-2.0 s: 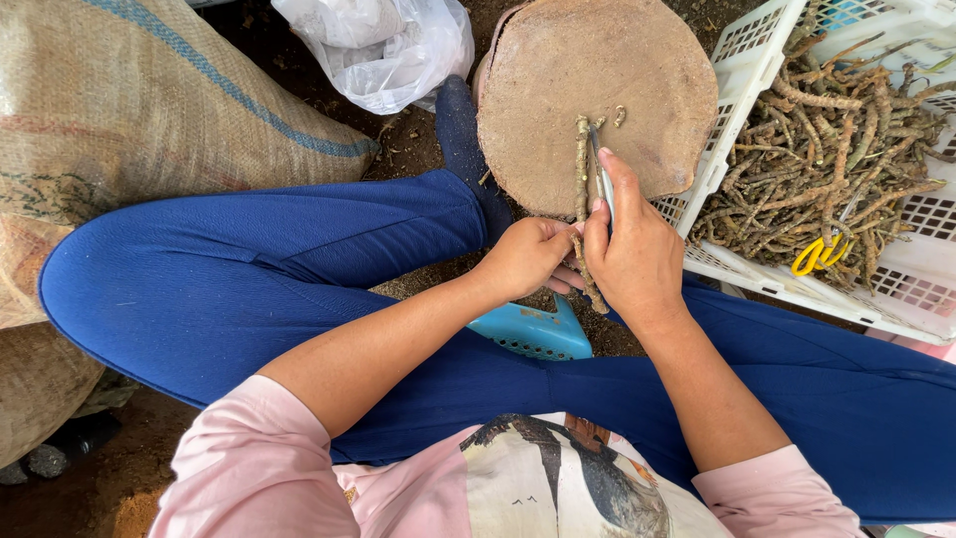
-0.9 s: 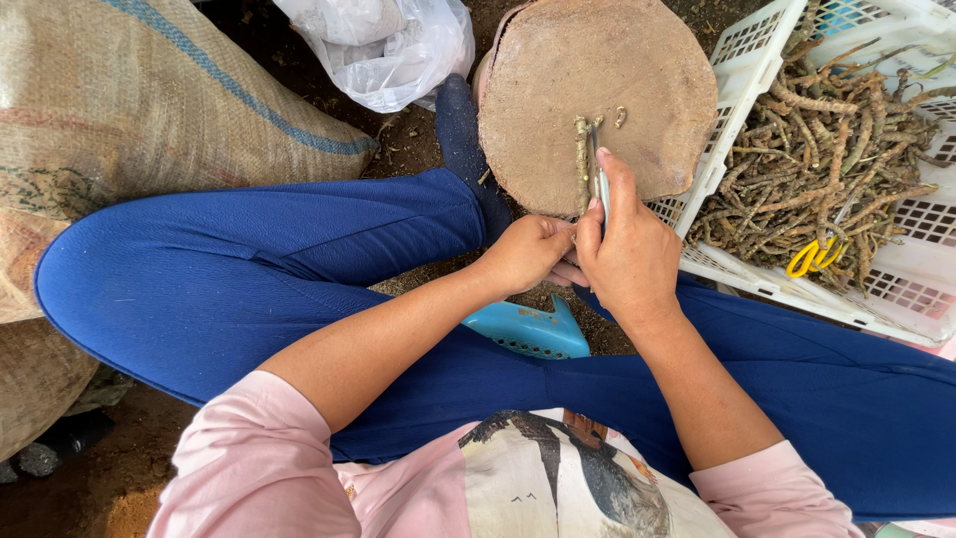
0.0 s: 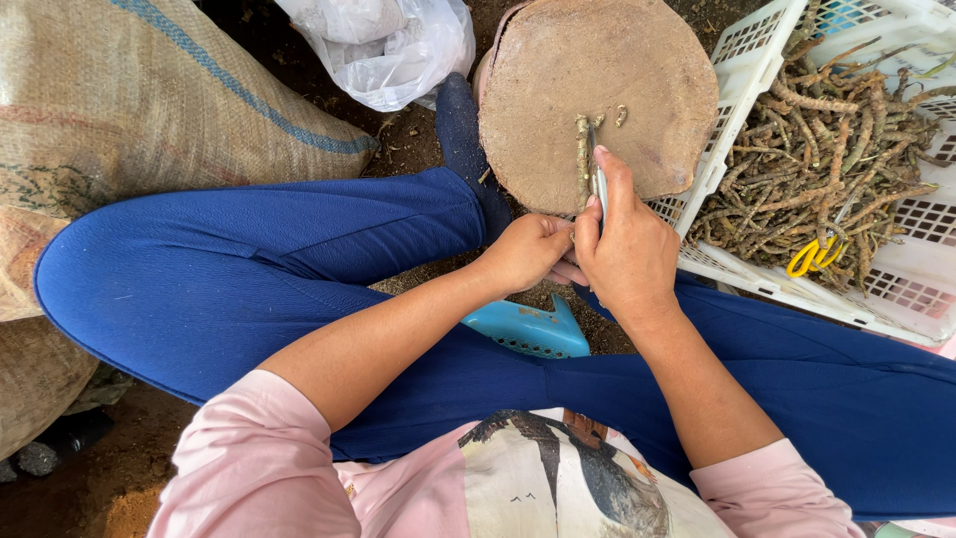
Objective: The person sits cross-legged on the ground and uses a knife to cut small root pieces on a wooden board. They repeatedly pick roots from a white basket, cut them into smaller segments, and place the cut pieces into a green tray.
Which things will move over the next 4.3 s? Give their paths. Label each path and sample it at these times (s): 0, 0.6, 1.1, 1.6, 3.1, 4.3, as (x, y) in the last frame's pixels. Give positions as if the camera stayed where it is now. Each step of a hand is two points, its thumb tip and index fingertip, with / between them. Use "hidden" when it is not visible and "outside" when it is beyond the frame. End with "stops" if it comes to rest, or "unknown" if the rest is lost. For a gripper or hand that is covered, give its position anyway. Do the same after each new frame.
grey and blue utility knife: (600, 179) (593, 174) (604, 191) (697, 197) (612, 185) (602, 175)
knobbly brown root: (583, 206) (581, 205) (578, 215) (599, 235) (537, 151) (541, 146)
left hand: (577, 227)/(591, 253) (577, 227)/(594, 248) (573, 222)/(584, 246) (584, 259)/(573, 296) (544, 157)/(537, 145) (544, 148)/(525, 145)
right hand: (593, 201)/(605, 147) (592, 196)/(600, 144) (603, 215)/(616, 161) (697, 160)/(678, 136) (610, 204)/(612, 152) (606, 201)/(602, 148)

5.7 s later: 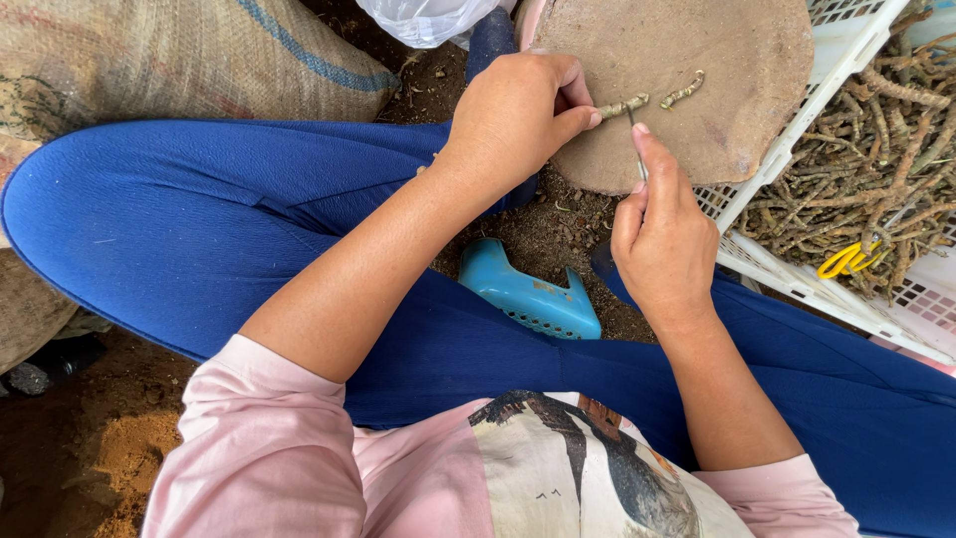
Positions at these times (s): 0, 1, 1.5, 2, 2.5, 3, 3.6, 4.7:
grey and blue utility knife: (641, 161) (623, 158) (623, 180) (609, 182) (598, 182) (596, 179) (600, 182) (589, 181)
knobbly brown root: (595, 115) (591, 124) (577, 130) (565, 133) (568, 133) (550, 141) stops
left hand: (594, 116)/(573, 110) (573, 138)/(577, 123) (569, 140)/(557, 130) (556, 140)/(547, 124) (560, 139)/(550, 130) (558, 155)/(547, 125) (528, 140)/(522, 124) (541, 139)/(532, 134)
right hand: (640, 189)/(644, 130) (621, 190)/(629, 123) (623, 203)/(628, 143) (611, 203)/(612, 151) (604, 205)/(600, 148) (599, 198)/(595, 140) (605, 205)/(603, 150) (593, 197)/(587, 143)

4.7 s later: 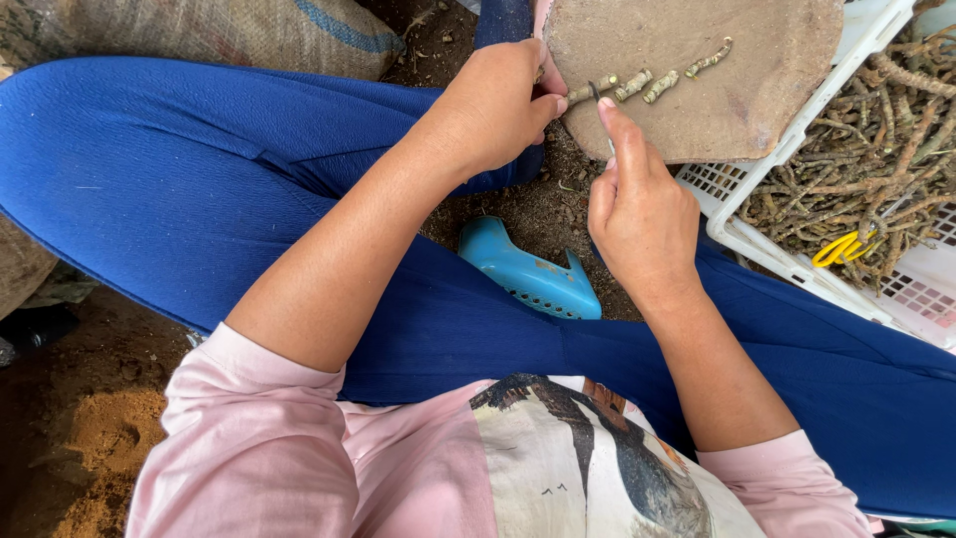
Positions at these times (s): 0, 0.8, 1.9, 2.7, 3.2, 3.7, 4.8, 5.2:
grey and blue utility knife: (611, 145) (623, 158) (606, 158) (597, 162) (596, 165) (607, 164) (595, 160) (618, 165)
knobbly brown root: (568, 99) (571, 106) (567, 107) (561, 110) (559, 111) (557, 107) (551, 110) (567, 111)
left hand: (562, 100)/(551, 95) (565, 111)/(550, 95) (559, 114)/(540, 92) (564, 114)/(546, 105) (565, 116)/(540, 94) (562, 116)/(546, 97) (550, 133)/(536, 112) (565, 126)/(553, 107)
right hand: (613, 163)/(612, 103) (625, 182)/(629, 129) (608, 178)/(609, 124) (602, 183)/(596, 126) (599, 185)/(596, 128) (612, 184)/(609, 129) (597, 181)/(596, 127) (619, 182)/(619, 128)

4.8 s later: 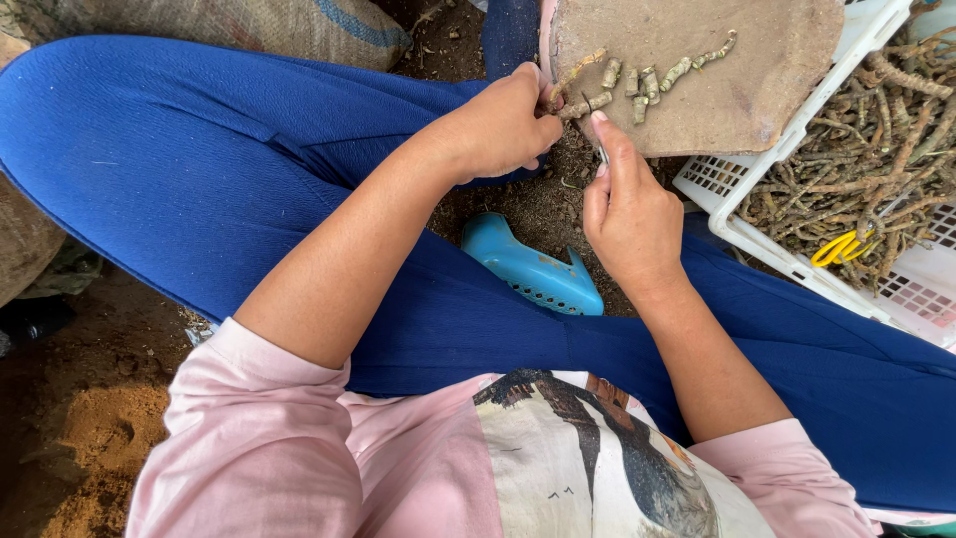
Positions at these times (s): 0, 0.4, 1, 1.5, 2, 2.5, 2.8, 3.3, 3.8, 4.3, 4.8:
grey and blue utility knife: (602, 151) (625, 156) (616, 162) (605, 158) (624, 158) (665, 143) (623, 147) (618, 133) (614, 135) (610, 138) (615, 167)
knobbly brown root: (559, 103) (574, 104) (576, 99) (574, 101) (581, 93) (579, 67) (551, 61) (552, 59) (569, 90) (558, 85) (548, 42)
short greenish root segment: (675, 73) (675, 73) (675, 73) (675, 73) (675, 73) (680, 65) (680, 63) (697, 40) stops
short pale root segment: (611, 73) (611, 73) (611, 73) (611, 73) (611, 73) (611, 73) (611, 73) (613, 62) (657, 53) stops
left hand: (558, 125)/(544, 105) (572, 118)/(561, 100) (574, 114)/(560, 94) (578, 114)/(561, 99) (565, 120)/(568, 109) (551, 88)/(555, 66) (525, 80)/(521, 59) (518, 88)/(515, 67) (536, 114)/(539, 97) (532, 100)/(530, 88) (521, 54)/(517, 38)
right hand: (604, 172)/(604, 117) (625, 173)/(627, 118) (620, 183)/(622, 131) (605, 178)/(608, 120) (621, 176)/(629, 119) (657, 155)/(677, 114) (614, 163)/(623, 113) (615, 157)/(626, 104) (615, 157)/(618, 105) (613, 163)/(614, 104) (611, 177)/(600, 129)

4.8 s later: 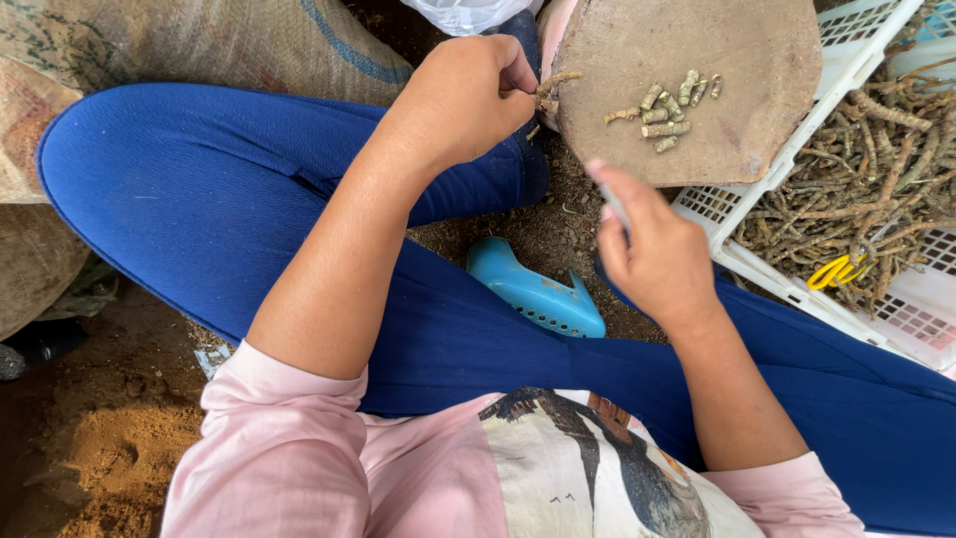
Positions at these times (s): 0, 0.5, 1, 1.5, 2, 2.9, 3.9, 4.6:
grey and blue utility knife: (612, 202) (633, 191) (624, 184) (608, 175) (621, 190) (596, 184) (668, 186) (603, 174)
knobbly brown root: (550, 88) (555, 91) (580, 133) (581, 135) (570, 130) (572, 137) (613, 142) (588, 104)
left hand: (525, 99)/(522, 85) (529, 101)/(528, 87) (552, 137)/(558, 128) (551, 139)/(557, 130) (564, 119)/(554, 89) (565, 121)/(554, 87) (597, 140)/(590, 126) (565, 107)/(550, 107)
right hand: (609, 211)/(599, 168) (627, 196)/(620, 147) (620, 198)/(622, 151) (609, 191)/(607, 143) (622, 203)/(621, 160) (601, 200)/(594, 151) (654, 183)/(667, 154) (600, 197)/(610, 152)

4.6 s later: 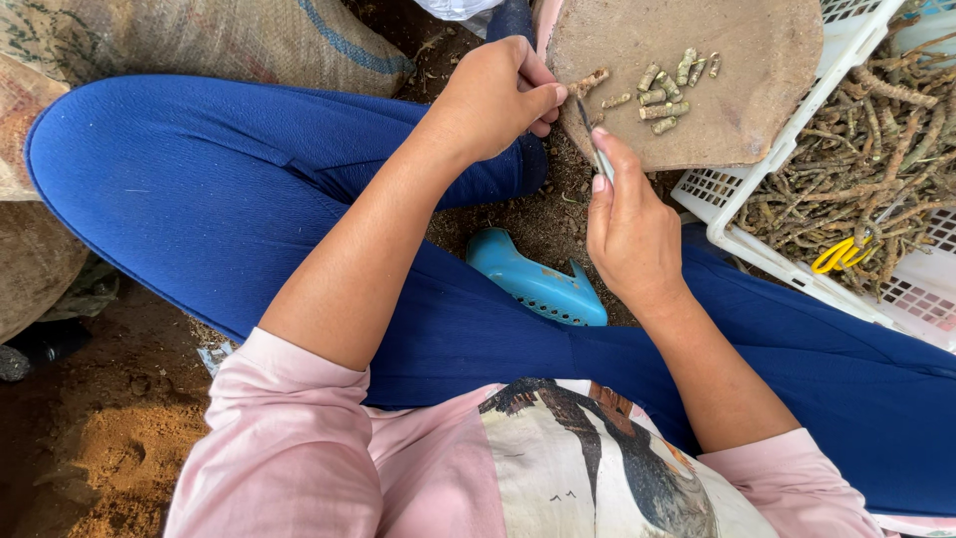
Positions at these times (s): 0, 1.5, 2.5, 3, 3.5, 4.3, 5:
grey and blue utility knife: (600, 155) (604, 161) (734, 108) (741, 111) (723, 134) (753, 107) (732, 98)
knobbly brown root: (584, 85) (565, 95) (615, 93) (643, 54) (656, 156) (698, 122) (675, 114)
left hand: (561, 89)/(545, 90) (562, 103)/(546, 88) (609, 110)/(599, 81) (627, 70)/(617, 67) (625, 82)/(610, 93) (522, 109)/(495, 98) (499, 80)/(496, 78)
right hand: (598, 180)/(607, 133) (605, 186)/(612, 137) (708, 125)/(731, 82) (706, 123)/(721, 84) (683, 149)/(680, 142) (722, 113)/(726, 112) (694, 105)/(701, 105)

